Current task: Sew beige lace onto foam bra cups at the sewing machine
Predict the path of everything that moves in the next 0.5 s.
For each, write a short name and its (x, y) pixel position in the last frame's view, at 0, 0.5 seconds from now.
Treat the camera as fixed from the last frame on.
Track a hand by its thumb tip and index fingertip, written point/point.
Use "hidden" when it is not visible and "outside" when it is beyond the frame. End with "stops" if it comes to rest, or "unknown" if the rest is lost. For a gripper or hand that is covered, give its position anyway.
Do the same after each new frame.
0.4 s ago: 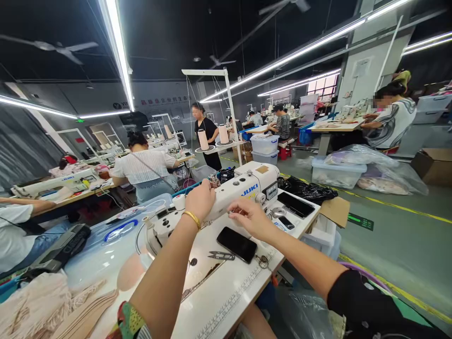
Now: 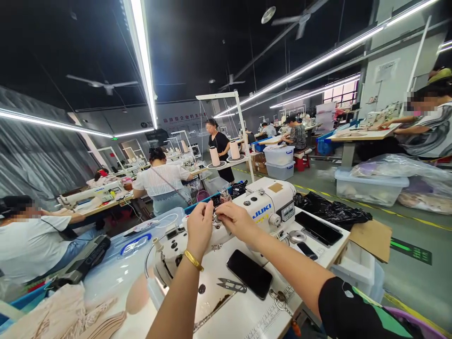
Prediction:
right hand: (221, 215)/(215, 216) (225, 217)/(218, 207)

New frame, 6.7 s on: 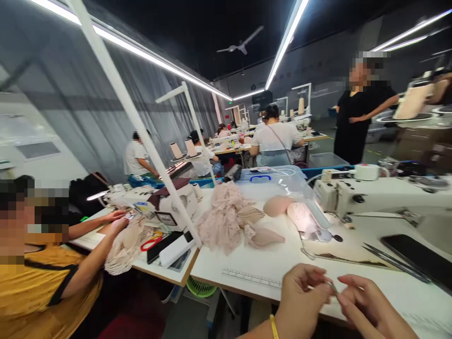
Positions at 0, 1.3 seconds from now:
small metal bobbin: (331, 286) (322, 264)
left hand: (339, 288)/(325, 274) (329, 265)/(321, 259)
right hand: (336, 288)/(337, 277) (370, 254)/(373, 263)

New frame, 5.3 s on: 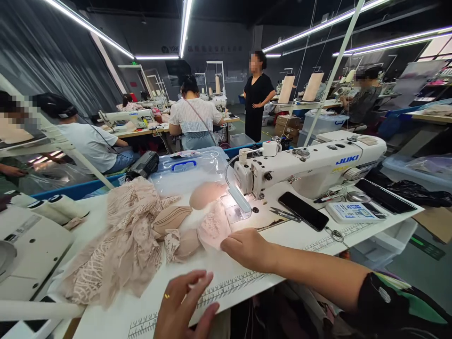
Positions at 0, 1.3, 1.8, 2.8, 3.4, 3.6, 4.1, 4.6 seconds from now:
foam bra cup with beige lace: (214, 227) (218, 248) (240, 223) (240, 223) (239, 224) (248, 224) (265, 257) (257, 261)
right hand: (227, 246)/(227, 252) (266, 242)/(264, 243) (251, 222)/(251, 226) (250, 219)/(248, 222) (252, 221)/(246, 220) (251, 229)/(247, 217) (278, 225)/(264, 217) (277, 269)/(256, 222)

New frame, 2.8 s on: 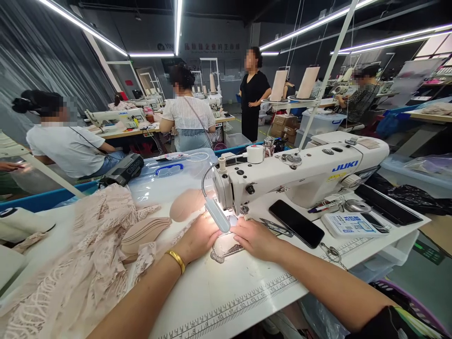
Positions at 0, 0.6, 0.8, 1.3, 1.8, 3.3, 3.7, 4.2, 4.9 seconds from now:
foam bra cup with beige lace: (223, 241) (222, 243) (227, 248) (241, 302) (230, 309) (212, 316) (212, 323) (199, 314) outside
left hand: (222, 227)/(225, 233) (213, 227)/(216, 233) (223, 270)/(227, 246) (240, 330)/(249, 291) (220, 310)/(238, 274) (231, 326)/(237, 309) (227, 318)/(228, 287) (202, 307)/(202, 272) outside
right hand: (236, 235)/(233, 238) (236, 240)/(230, 238) (229, 256)/(228, 237) (258, 259)/(246, 241) (252, 329)/(234, 249) (244, 317)/(246, 329) (259, 298)/(263, 312) (265, 273)/(265, 278) outside

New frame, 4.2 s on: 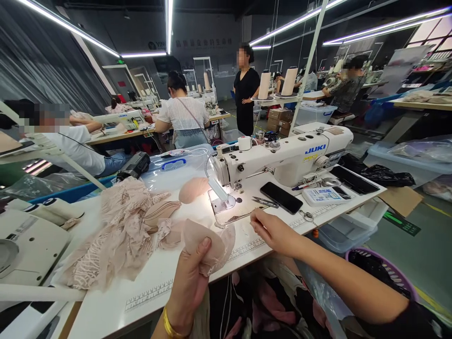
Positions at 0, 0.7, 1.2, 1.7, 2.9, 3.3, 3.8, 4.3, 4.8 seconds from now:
foam bra cup with beige lace: (208, 245) (225, 289) (224, 299) (223, 302) (215, 300) (215, 264) (212, 260) stops
left hand: (210, 237)/(209, 226) (225, 277)/(240, 270) (227, 288)/(243, 286) (226, 291)/(238, 291) (219, 285)/(231, 279) (218, 250)/(219, 239) (222, 253)/(220, 242) (227, 254)/(218, 236) (225, 250)/(218, 234)
right hand: (252, 224)/(252, 227) (250, 250)/(244, 255) (243, 262)/(244, 267) (246, 259)/(246, 259) (241, 300)/(231, 268) (241, 223)/(240, 223) (237, 251)/(237, 253) (239, 241)/(242, 245) (237, 240)/(243, 246)

